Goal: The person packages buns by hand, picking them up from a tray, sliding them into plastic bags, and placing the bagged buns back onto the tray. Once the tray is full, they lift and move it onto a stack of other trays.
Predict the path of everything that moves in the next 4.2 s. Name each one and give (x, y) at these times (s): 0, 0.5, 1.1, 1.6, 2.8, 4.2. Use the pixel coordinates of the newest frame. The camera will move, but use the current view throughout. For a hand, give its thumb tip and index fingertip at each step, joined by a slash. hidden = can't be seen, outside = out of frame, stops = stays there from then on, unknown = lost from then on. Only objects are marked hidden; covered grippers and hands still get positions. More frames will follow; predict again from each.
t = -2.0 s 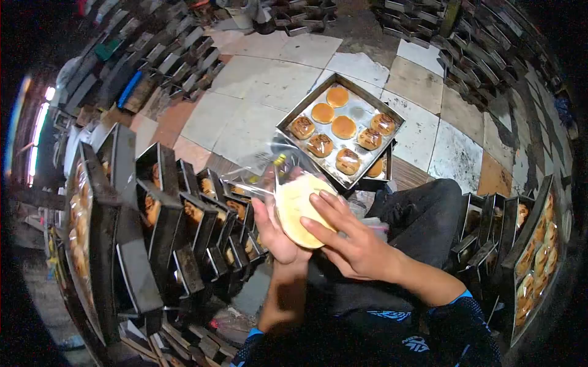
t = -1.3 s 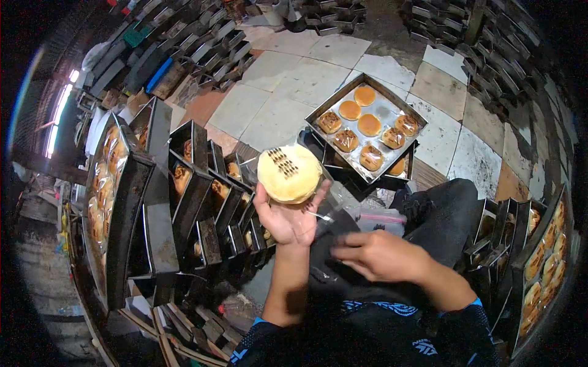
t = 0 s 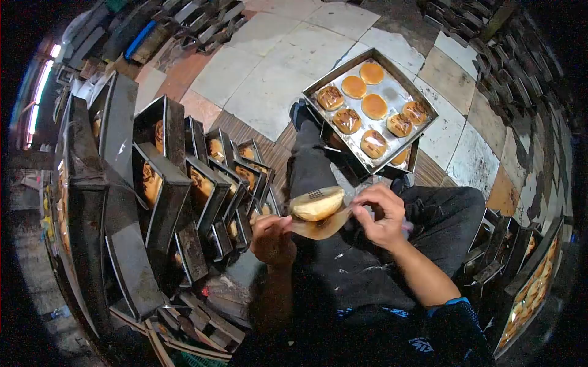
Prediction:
round golden bun: (317, 205) (322, 220) (354, 147) (397, 89) stops
round golden bun: (374, 106) (374, 106) (374, 106) (374, 106) (375, 111) (338, 188)
clear printed plastic bag: (318, 213) (322, 220) (354, 147) (397, 89) stops
clear printed plastic bag: hidden hidden hidden (384, 236) (348, 212) (326, 180)
left hand: (288, 219)/(289, 215) (285, 241)/(285, 244) (280, 187)/(285, 188) (381, 223)/(381, 218) (296, 159)/(297, 164) (294, 209)/(329, 171)
right hand: (352, 204)/(355, 200) (352, 216)/(356, 229) (363, 127)/(366, 131) (397, 218)/(394, 215) (373, 96)/(378, 98) (360, 290)/(358, 280)

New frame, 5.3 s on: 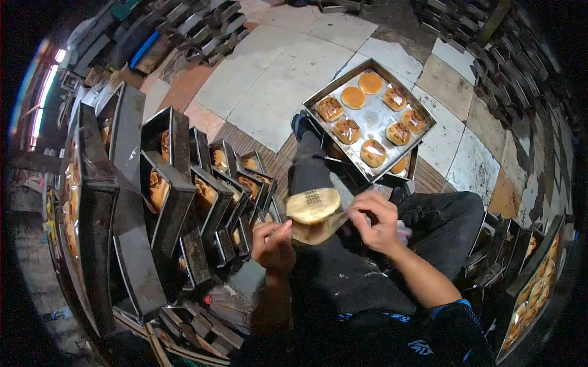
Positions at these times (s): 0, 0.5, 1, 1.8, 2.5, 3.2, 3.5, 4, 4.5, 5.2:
round golden bun: (313, 206) (319, 215) (314, 200) (375, 116) stops
round golden bun: (353, 97) (353, 97) (353, 97) (353, 97) (353, 97) (371, 164) (346, 209) (310, 216) (307, 202) (310, 202)
clear printed plastic bag: (315, 215) (320, 217) (312, 202) (375, 116) stops
clear printed plastic bag: hidden hidden hidden (386, 239) (347, 208) (341, 182) (297, 159) (309, 213) (305, 201) (313, 206)
left hand: (287, 227)/(287, 222) (281, 235)/(285, 237) (268, 191)/(275, 194) (386, 223)/(377, 221) (297, 179)/(296, 180) (306, 160)/(306, 159) (280, 197)/(323, 153) (267, 238)/(314, 185) (276, 210)/(316, 186) (291, 222)/(286, 220)
right hand: (348, 211)/(351, 207) (351, 208)/(354, 221) (322, 206)/(321, 176) (402, 218)/(401, 216) (350, 105)/(350, 96) (390, 163)/(382, 150) (366, 254)/(356, 229) (368, 300)/(356, 287) (377, 279)/(378, 259) (352, 207)/(355, 203)

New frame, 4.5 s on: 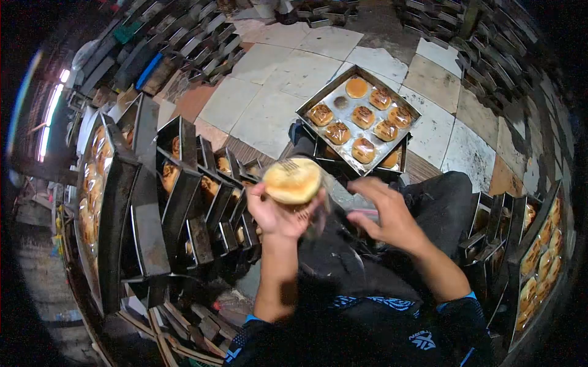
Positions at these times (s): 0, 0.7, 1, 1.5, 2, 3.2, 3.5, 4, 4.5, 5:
round golden bun: (292, 181) (298, 185) (305, 187) (304, 224) (330, 121) (341, 100) stops
round golden bun: (356, 87) (356, 87) (356, 87) (356, 87) (356, 87) (356, 87) (356, 89) (346, 154) (300, 162) (281, 176)
clear printed plastic bag: (296, 188) (303, 193) (308, 187) (305, 227) (331, 121) (341, 100) stops
clear printed plastic bag: hidden hidden hidden hidden hidden (326, 166) (329, 167) (327, 156) (307, 171) (285, 183)
left hand: (263, 182)/(296, 162) (279, 198)/(274, 196) (283, 185)/(280, 183) (278, 236)/(276, 236) (315, 177)/(311, 172) (285, 165)/(283, 165) (285, 176)/(286, 167) (295, 146)/(297, 145) (277, 169)/(302, 145) (254, 178)/(283, 154)
right hand: (352, 236)/(350, 216) (329, 181)/(331, 177) (308, 167)/(311, 166) (344, 206)/(348, 210) (333, 108)/(339, 109) (362, 106)/(368, 98) (347, 83)/(361, 81) (361, 155)/(356, 145) (343, 239)/(332, 216) (371, 272)/(368, 263)

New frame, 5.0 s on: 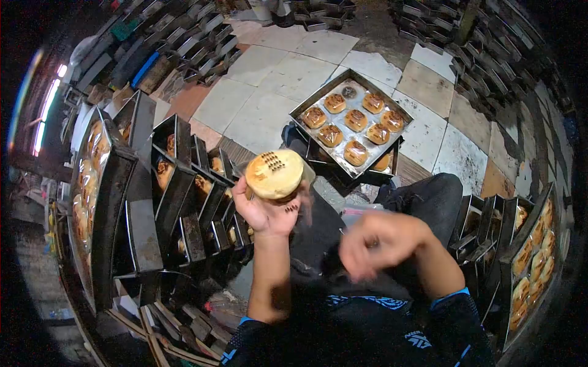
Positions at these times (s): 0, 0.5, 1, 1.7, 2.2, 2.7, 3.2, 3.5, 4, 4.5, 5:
round golden bun: (373, 103) (373, 103) (373, 103) (373, 103) (374, 103) (372, 99) (345, 27) (120, 13) (57, 233) hidden hidden
round golden bun: (356, 120) (356, 120) (356, 120) (356, 120) (355, 120) (359, 113) (355, 63) (143, 34) (69, 198) hidden hidden
round golden bun: (334, 103) (334, 103) (334, 103) (334, 103) (336, 104) (337, 98) (292, 52) (111, 103) (82, 238) hidden hidden
round golden bun: (274, 174) (309, 202) (295, 181) (287, 195) (343, 85) (340, 83) (276, 20) (26, 157) (58, 298) hidden hidden
round golden bun: hidden hidden hidden hidden hidden hidden hidden (365, 215) (365, 215) (354, 156) (355, 152)
round golden bun: hidden hidden hidden hidden hidden hidden hidden outside (367, 186) (378, 161) (379, 160)
square metal baking tray: (352, 123) (352, 123) (352, 123) (352, 123) (349, 123) (354, 115) (345, 82) (158, 74) (77, 203) (79, 177) (79, 177)
square metal baking tray: (383, 164) (383, 164) (383, 164) (383, 164) (383, 164) (383, 164) (383, 164) (383, 164) (383, 164) (353, 132) (356, 133)
clear printed plastic bag: (373, 103) (373, 103) (373, 103) (373, 103) (374, 103) (372, 99) (345, 27) (120, 13) (57, 233) hidden hidden
clear printed plastic bag: (356, 120) (356, 120) (356, 120) (356, 120) (355, 120) (359, 113) (355, 63) (143, 34) (69, 198) hidden hidden
clear printed plastic bag: (334, 103) (334, 103) (334, 103) (334, 103) (336, 104) (337, 98) (292, 52) (111, 103) (82, 238) hidden hidden
clear printed plastic bag: (277, 182) (308, 197) (293, 176) (284, 195) (343, 84) (340, 83) (276, 20) (23, 164) (57, 303) hidden hidden
left hand: (248, 176)/(277, 153) (282, 200)/(279, 198) (276, 187)/(273, 183) (255, 193)/(259, 195) (288, 180)/(290, 188) (289, 167)/(288, 176) (160, 229)/(177, 159) (141, 355)/(117, 344) (77, 290)/(74, 269) (161, 297)/(131, 291) (360, 212)/(356, 209)
right hand: (362, 267)/(359, 259) (341, 186)/(341, 176) (307, 166)/(309, 166) (299, 200)/(291, 179) (384, 107)/(395, 108) (367, 156)/(362, 159) (480, 176)/(475, 184) outside (210, 144)/(214, 152) (395, 183)/(400, 174) (370, 211)/(370, 207)

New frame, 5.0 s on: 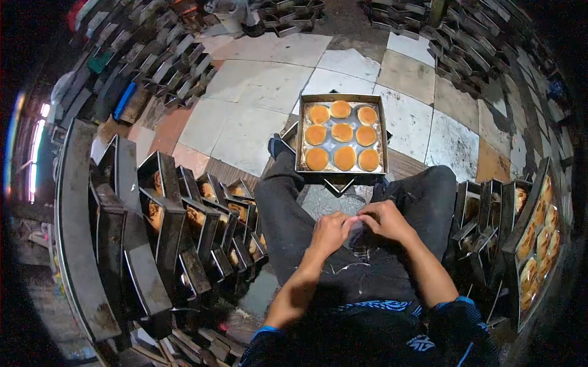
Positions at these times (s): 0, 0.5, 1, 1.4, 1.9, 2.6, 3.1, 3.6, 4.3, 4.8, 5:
round golden bun: (345, 158) (345, 158) (343, 162) (354, 152) (318, 195) (282, 237) (299, 190) (317, 218) (298, 213) (308, 240) (295, 238)
clear printed plastic bag: (356, 229) (326, 211) (335, 233) (322, 220) (288, 170) (265, 219) (299, 194) (318, 217) (303, 223) (309, 241) (296, 239)
left hand: (354, 223)/(350, 219) (283, 186)/(286, 186) (264, 181)/(265, 187) (260, 179)/(264, 182) (258, 196)/(280, 173) (226, 284)/(224, 207) (259, 207)/(279, 176) (281, 216)/(306, 200) (267, 228)/(264, 226) (272, 249)/(270, 250) (262, 236)/(261, 239)
right hand: (364, 220)/(363, 216) (353, 172)/(352, 171) (330, 157)/(332, 153) (349, 146)/(351, 140) (341, 224)/(329, 193) (324, 280)/(297, 280) (315, 266)/(310, 258) (328, 233)/(330, 222) (306, 204)/(307, 199) (323, 222)/(329, 232) (313, 219)/(315, 212)

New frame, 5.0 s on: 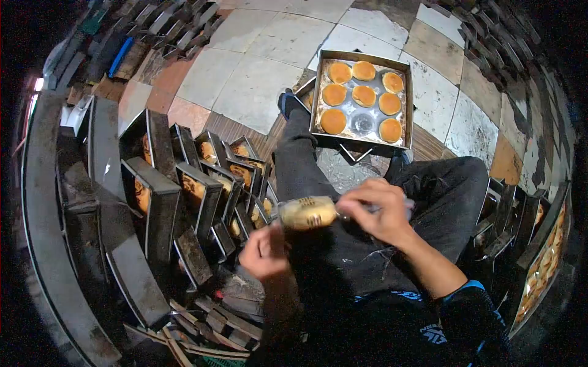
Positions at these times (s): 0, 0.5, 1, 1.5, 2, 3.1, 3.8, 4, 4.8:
round golden bun: (308, 213) (363, 124) stops
round golden bun: (390, 130) (390, 130) (390, 130) (390, 130) (390, 131) (392, 133) (309, 188) (324, 205) (334, 205)
clear printed plastic bag: (308, 213) (363, 124) stops
clear printed plastic bag: hidden hidden (393, 207) (332, 164) (348, 164) (345, 157) (322, 208) (318, 203) (322, 201)
left hand: (280, 223)/(277, 225) (360, 181)/(354, 174) (388, 199)/(376, 193) (289, 159)/(289, 161) (294, 154)/(297, 158) (295, 147)/(298, 147) (271, 216)/(311, 153) (269, 240)/(306, 167) (281, 244)/(306, 169)
right hand: (345, 204)/(348, 195) (379, 131)/(383, 134) (414, 186)/(413, 183) (374, 126)/(382, 126) (383, 130)/(395, 116) (414, 141)/(404, 132) (375, 278)/(366, 268) (389, 262)/(387, 254) (360, 268)/(360, 245)

